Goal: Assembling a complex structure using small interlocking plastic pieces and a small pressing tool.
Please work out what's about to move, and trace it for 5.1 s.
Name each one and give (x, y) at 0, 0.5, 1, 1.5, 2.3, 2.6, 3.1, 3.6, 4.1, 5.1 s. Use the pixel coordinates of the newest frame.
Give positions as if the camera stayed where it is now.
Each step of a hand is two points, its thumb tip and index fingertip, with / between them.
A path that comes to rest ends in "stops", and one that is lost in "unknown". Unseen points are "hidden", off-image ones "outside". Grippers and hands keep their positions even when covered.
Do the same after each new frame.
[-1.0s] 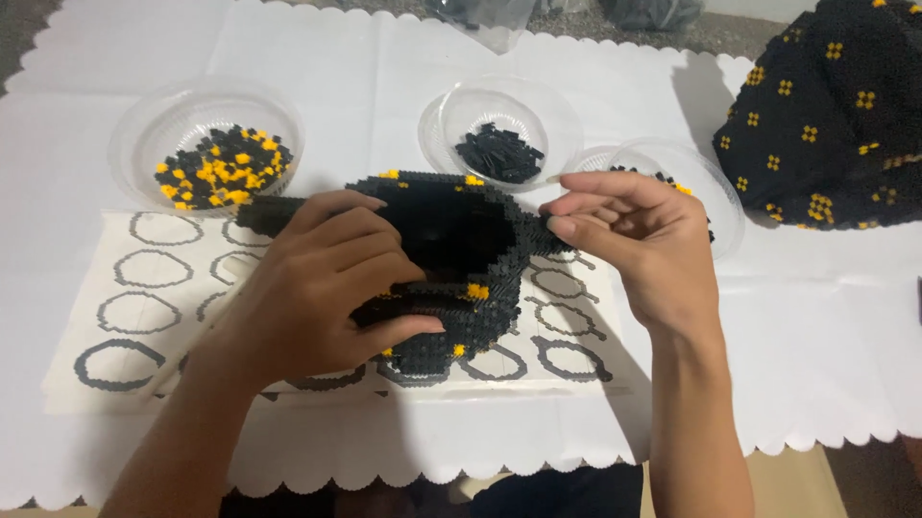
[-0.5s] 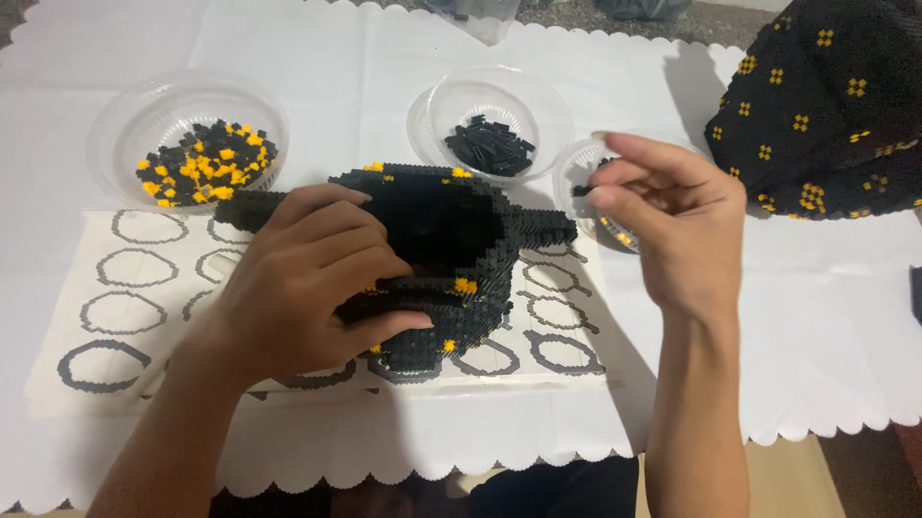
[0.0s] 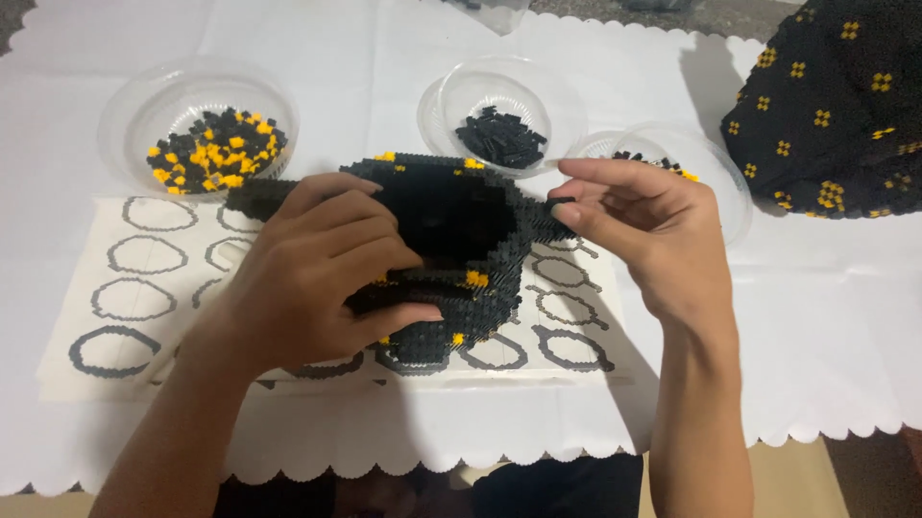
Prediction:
small white hammer-shaped pressing tool: (176, 345) (176, 345) (176, 345) (176, 345) (176, 345) (194, 331) (210, 318) (532, 241) (574, 208) (576, 212)
small black interlocking piece: (558, 203) (552, 202) (546, 200) (546, 199) (539, 205) hidden hidden hidden hidden hidden
left hand: (444, 307)/(409, 271) (445, 310)/(411, 272) (447, 306)/(413, 270) (449, 310)/(415, 269) (448, 311)/(414, 272) (340, 290)/(327, 229) (238, 313)/(225, 286) (427, 229)/(501, 197) (529, 177)/(564, 158) (528, 184)/(559, 161)
right hand: (560, 217)/(566, 169) (564, 217)/(559, 196) (559, 212)/(560, 195) (560, 211)/(559, 196) (554, 208)/(549, 203) (547, 240)/(542, 172) (562, 249)/(558, 162) (565, 247)/(557, 164) stops

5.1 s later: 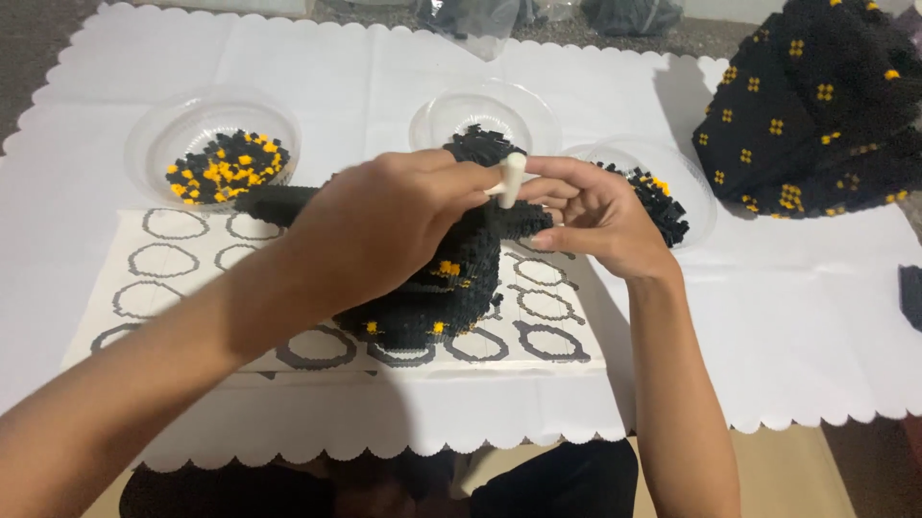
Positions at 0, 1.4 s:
left hand: (477, 178)/(506, 160) (270, 271)/(289, 269)
right hand: (533, 239)/(523, 166) (507, 238)/(500, 174)

